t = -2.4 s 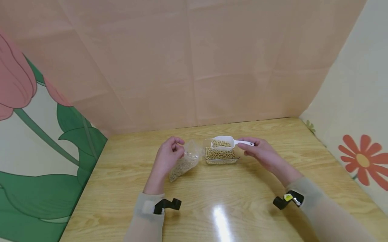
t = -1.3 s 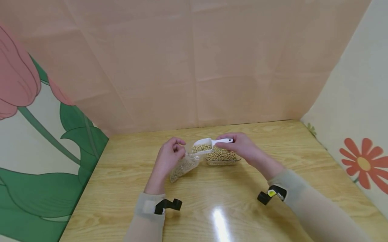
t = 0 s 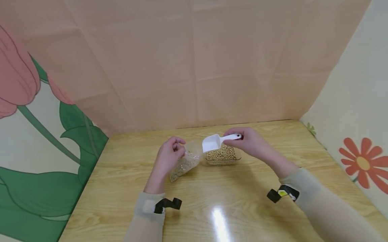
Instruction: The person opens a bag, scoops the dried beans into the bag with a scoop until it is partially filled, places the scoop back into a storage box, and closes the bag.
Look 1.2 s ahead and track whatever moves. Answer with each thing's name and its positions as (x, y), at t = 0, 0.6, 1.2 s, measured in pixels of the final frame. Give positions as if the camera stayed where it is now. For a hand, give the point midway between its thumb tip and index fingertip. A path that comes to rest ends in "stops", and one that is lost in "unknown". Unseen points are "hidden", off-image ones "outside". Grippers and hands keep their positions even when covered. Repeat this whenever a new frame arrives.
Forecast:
white plastic scoop: (217, 141) (240, 139) (241, 140)
right hand: (231, 141) (253, 138) (252, 138)

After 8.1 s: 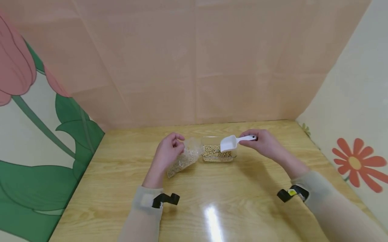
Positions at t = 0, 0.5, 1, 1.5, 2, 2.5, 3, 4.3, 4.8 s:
white plastic scoop: (233, 142) (233, 146) (229, 149) (224, 151) (221, 152) (220, 152) (222, 153) (212, 141) (207, 142)
right hand: (247, 141) (243, 144) (239, 147) (235, 150) (232, 152) (232, 152) (236, 151) (228, 141) (221, 142)

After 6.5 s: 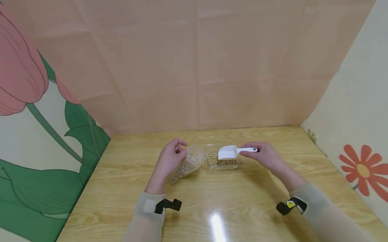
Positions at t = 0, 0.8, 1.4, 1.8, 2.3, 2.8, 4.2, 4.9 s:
white plastic scoop: (233, 151) (231, 158) (230, 158) (227, 161) stops
clear zip bag of beans: (187, 164) (188, 164) (189, 164) (188, 164) (189, 163) (187, 165) (195, 163) (202, 166)
left hand: (192, 149) (193, 149) (194, 149) (193, 149) (193, 148) (193, 147) (192, 139) (202, 141)
right hand: (247, 151) (244, 156) (247, 157) (252, 148) (233, 150) (209, 156) (213, 155) (222, 157)

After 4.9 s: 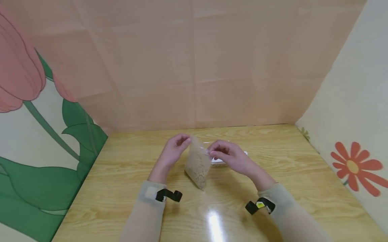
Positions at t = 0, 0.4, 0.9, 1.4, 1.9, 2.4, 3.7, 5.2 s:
left hand: (198, 139) (193, 144) (189, 146) stops
right hand: (217, 154) (223, 147) (218, 139) (218, 138) (202, 134) (191, 139) (197, 142) (213, 143)

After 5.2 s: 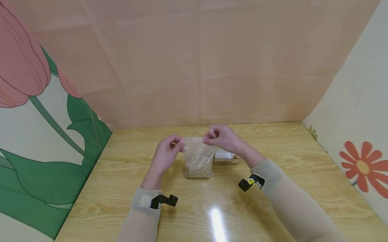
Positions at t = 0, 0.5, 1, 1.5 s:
right hand: (217, 140) (224, 140) stops

